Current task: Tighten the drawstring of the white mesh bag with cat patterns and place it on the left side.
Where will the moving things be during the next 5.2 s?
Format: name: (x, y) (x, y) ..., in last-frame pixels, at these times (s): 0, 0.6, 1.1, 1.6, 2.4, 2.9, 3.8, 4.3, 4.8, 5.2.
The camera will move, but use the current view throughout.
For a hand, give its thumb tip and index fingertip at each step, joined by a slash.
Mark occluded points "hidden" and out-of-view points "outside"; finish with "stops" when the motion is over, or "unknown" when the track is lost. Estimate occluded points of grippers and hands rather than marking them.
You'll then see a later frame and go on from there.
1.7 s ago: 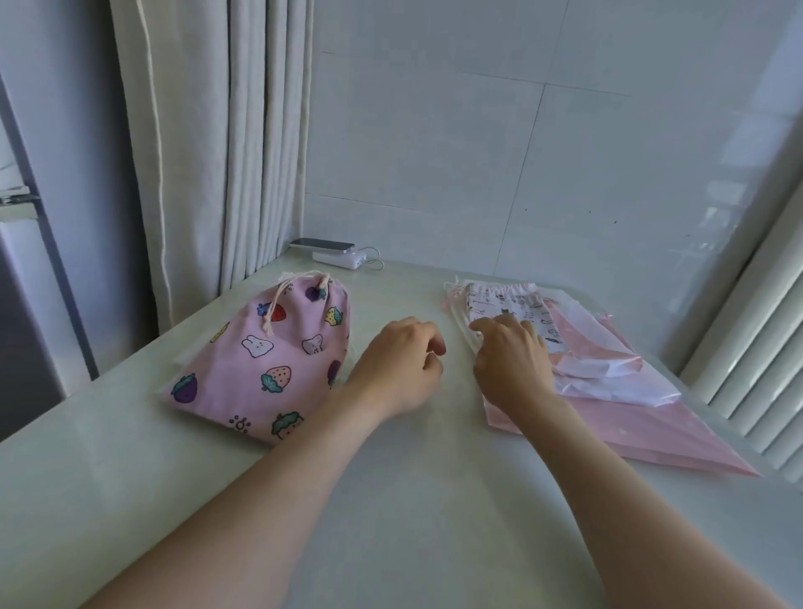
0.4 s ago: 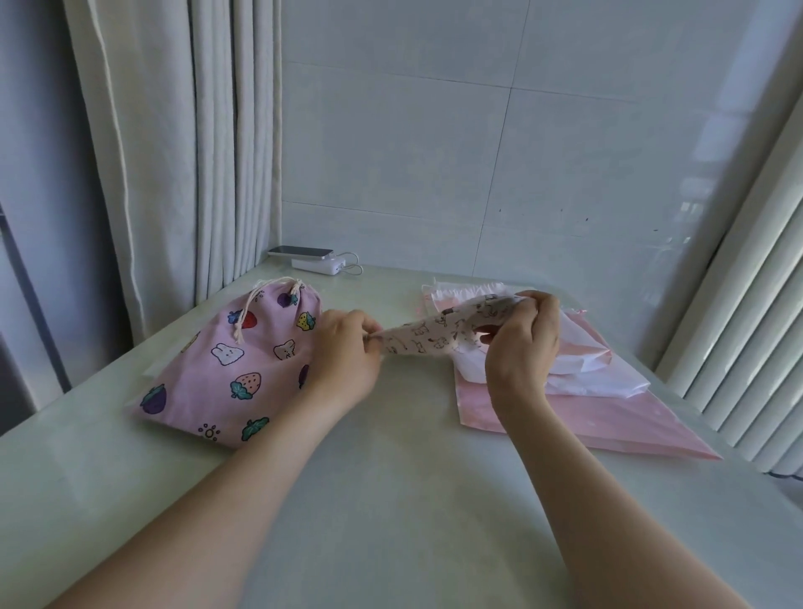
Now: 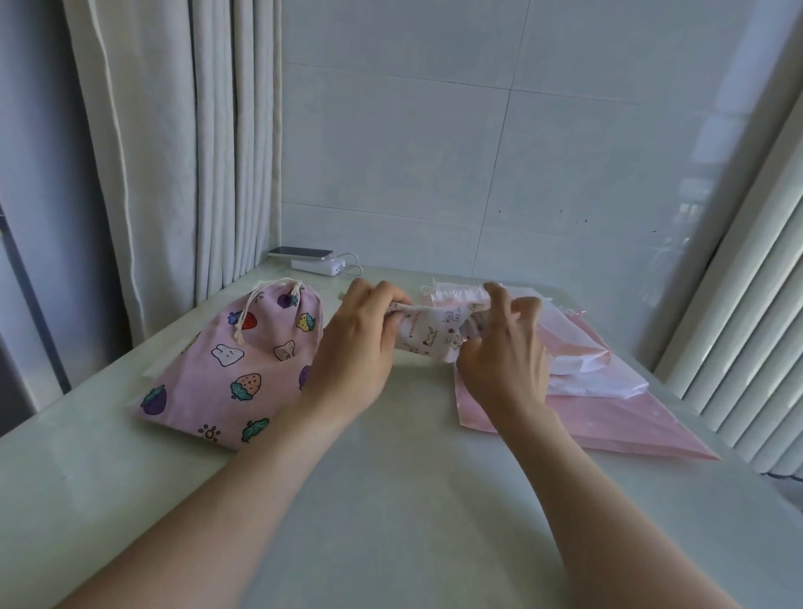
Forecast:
white cat-print drawstring bag: (434, 329) (417, 338) (419, 356) (406, 348) (403, 348) (412, 354) (421, 361) (413, 343) (403, 339) (407, 340)
left hand: (396, 316)/(404, 304) (414, 327)/(409, 312) (417, 356)/(405, 348) (359, 345)/(369, 331) (347, 342)/(342, 316) (346, 321)/(351, 356) (362, 370)/(376, 361) (370, 295)/(342, 303) (328, 298)/(350, 295) (328, 305)/(333, 310)
right hand: (479, 343)/(486, 293) (420, 367)/(418, 366) (447, 322)/(442, 343) (461, 360)/(447, 353) (470, 341)/(443, 333) (492, 338)/(466, 338) (490, 338)/(471, 348) (497, 335)/(474, 337) (491, 319)/(476, 309) (507, 304)/(483, 320)

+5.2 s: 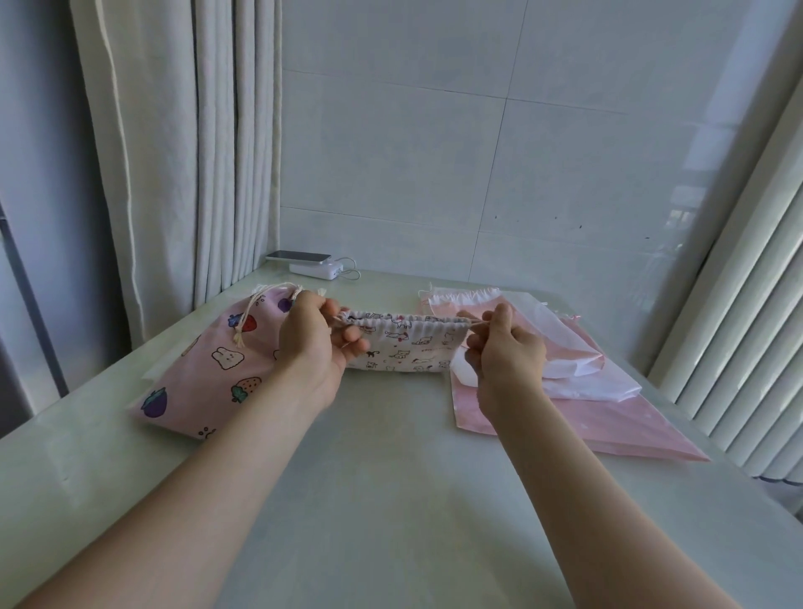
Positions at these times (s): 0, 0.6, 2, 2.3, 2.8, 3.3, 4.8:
white cat-print drawstring bag: (405, 344) (392, 349) (397, 366) (403, 366) (399, 380) (406, 391) (393, 389)
left hand: (328, 308)/(333, 313) (311, 276)/(332, 294) (341, 327)/(348, 329) (364, 322)/(376, 317) (381, 327)/(393, 315) (407, 353)/(406, 318) (403, 362)/(399, 366)
right hand: (503, 309)/(479, 324) (460, 313)/(459, 339) (459, 347)/(446, 339) (463, 340)/(445, 336) (435, 344)/(411, 348) (417, 346)/(409, 358) (405, 353)/(398, 352)

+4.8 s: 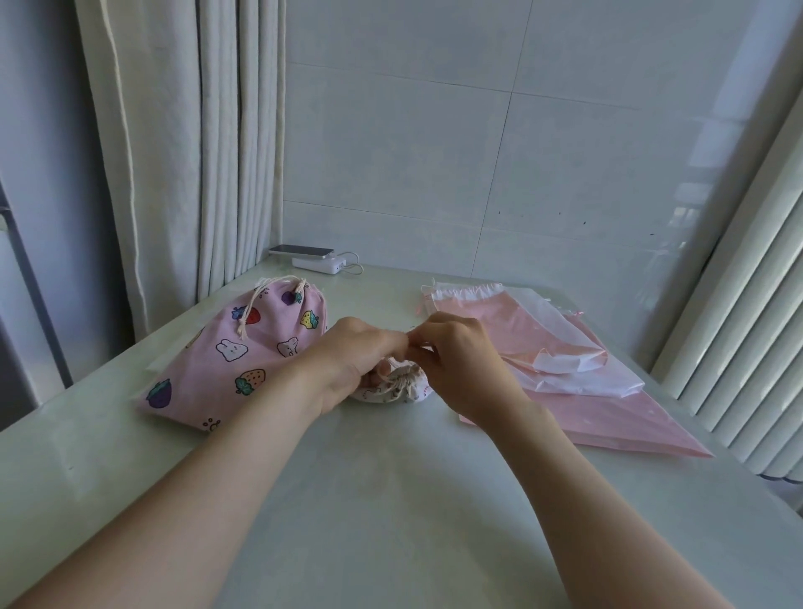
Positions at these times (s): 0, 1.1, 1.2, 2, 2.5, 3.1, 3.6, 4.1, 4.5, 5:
white cat-print drawstring bag: (397, 382) (415, 362) (418, 365) (410, 352) (412, 358) (413, 363) (400, 378) (400, 390) stops
left hand: (407, 355)/(402, 359) (389, 295)/(395, 352) (398, 297)/(411, 363) (402, 324)/(405, 341) (399, 323)/(393, 343) (401, 319)/(395, 339) (393, 309)/(393, 331) (389, 319)/(403, 341) (399, 329)/(401, 350) (418, 347)/(420, 355)
right hand: (408, 347)/(402, 345) (423, 316)/(417, 330) (417, 319)/(411, 331) (425, 314)/(427, 320) (430, 325)/(433, 342) (425, 323)/(451, 348) (404, 338)/(430, 368) (400, 350)/(382, 339) (409, 340)/(407, 354) (430, 339)/(432, 352)

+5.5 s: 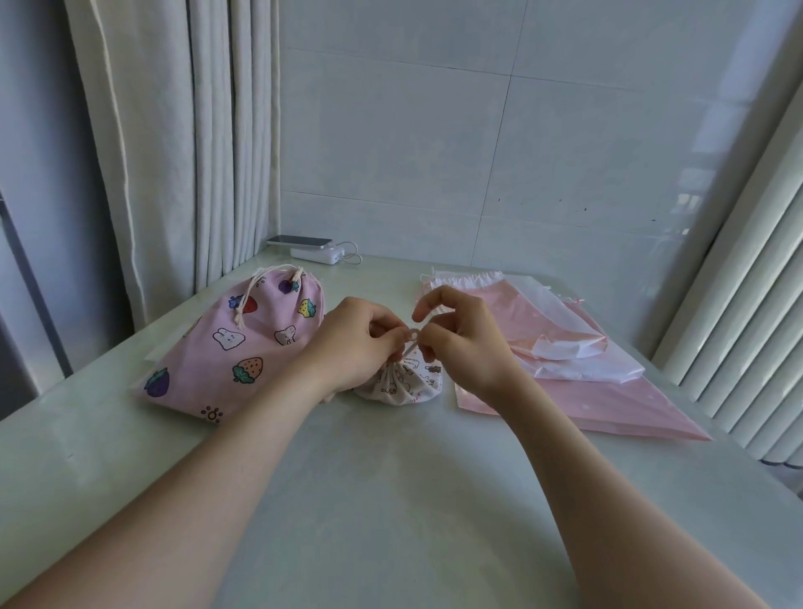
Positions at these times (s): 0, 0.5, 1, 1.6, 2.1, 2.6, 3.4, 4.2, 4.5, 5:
white cat-print drawstring bag: (403, 378) (409, 387) (397, 377) (398, 375) (406, 368) (411, 365) (406, 358) (408, 361) (412, 362) (412, 345)
left hand: (407, 331)/(411, 342) (428, 356)/(416, 371) (405, 324)/(407, 338) (409, 339)/(408, 345) (383, 335)/(404, 335) (414, 338)/(409, 333) (388, 307)/(377, 343) (396, 329)/(354, 339) (406, 334)/(356, 343) (391, 314)/(361, 326)
right hand: (429, 336)/(419, 325) (440, 313)/(438, 304) (392, 352)/(401, 324) (419, 333)/(398, 332) (411, 337)/(408, 346) (420, 338)/(415, 348) (417, 321)/(414, 327) (433, 319)/(429, 309) (439, 316)/(442, 325) (453, 307)/(450, 312)

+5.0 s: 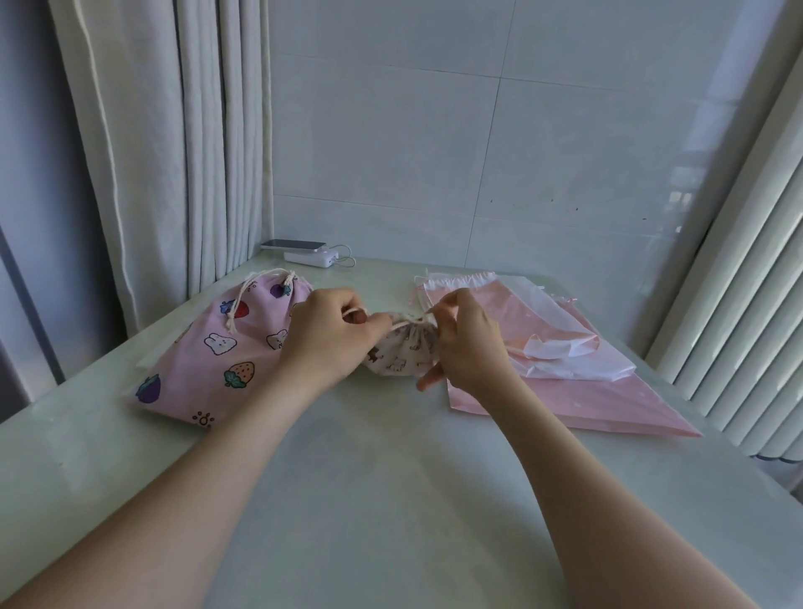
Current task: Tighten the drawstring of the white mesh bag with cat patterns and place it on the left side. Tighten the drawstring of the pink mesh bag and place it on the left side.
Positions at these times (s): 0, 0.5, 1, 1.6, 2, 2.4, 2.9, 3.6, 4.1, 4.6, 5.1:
white cat-print drawstring bag: (403, 347) (417, 301) (341, 325) (274, 348) (277, 304) (242, 331) stops
small pink drawstring bag: (519, 315) (519, 315) (519, 315) (519, 315) (519, 315) (519, 315) (519, 315) (435, 282) (441, 309) (432, 309) (421, 293)
left hand: (382, 317)/(352, 329) (388, 304)/(388, 310) (311, 260)/(318, 262) (251, 288)/(237, 261) (282, 328)/(245, 295) (390, 313)/(386, 304) (423, 340)/(425, 346) (359, 283)/(315, 219) (417, 297)/(399, 301) (433, 315)/(410, 312) (351, 305)/(354, 282)
right hand: (444, 308)/(441, 313) (459, 264)/(480, 235) (393, 257)/(399, 259) (298, 286)/(291, 259) (338, 303)/(318, 286) (447, 318)/(427, 304) (506, 344)/(488, 336) (509, 320)/(492, 301) (505, 329)/(497, 279) (439, 310)/(446, 303) (479, 290)/(482, 285)

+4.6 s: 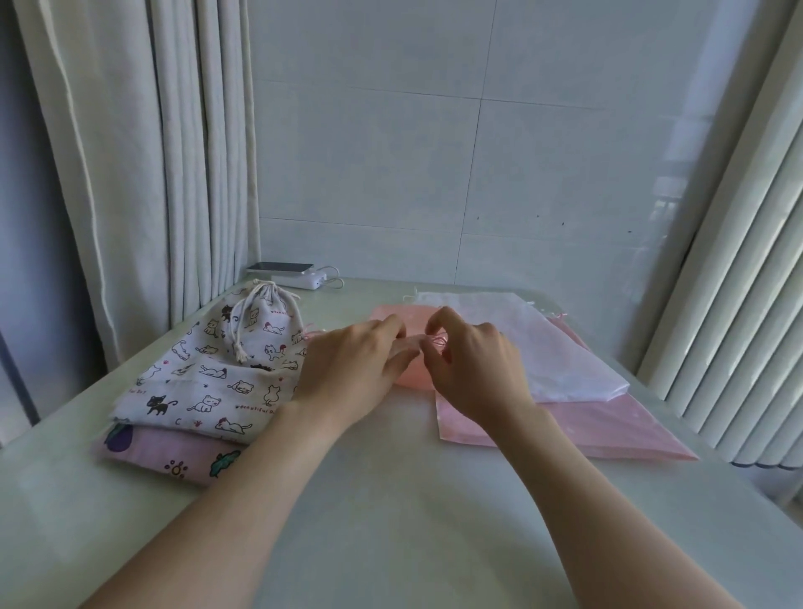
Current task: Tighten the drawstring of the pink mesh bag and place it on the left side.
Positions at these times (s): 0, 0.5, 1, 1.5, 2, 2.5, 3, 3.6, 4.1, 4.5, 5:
small pink drawstring bag: (415, 342) (404, 326) (400, 332) (391, 330) (402, 337) (400, 341) (401, 329) (403, 328) (398, 328) (400, 332) (397, 337)
left hand: (419, 343)/(396, 339) (336, 333)/(338, 310) (336, 318)/(336, 307) (297, 311)/(304, 280) (341, 333)/(344, 352) (352, 407)/(355, 401) (330, 339)/(339, 338) (293, 307)/(309, 295) (333, 299)/(354, 299) (341, 325)/(342, 347) (334, 322)/(324, 347)
right hand: (425, 337)/(433, 329) (465, 315)/(468, 310) (485, 333)/(482, 321) (488, 340)/(475, 324) (494, 354)/(474, 326) (496, 355)/(477, 328) (503, 355)/(487, 328) (512, 349)/(519, 320) (511, 339)/(494, 313) (475, 331)/(467, 326) (458, 331)/(472, 364)

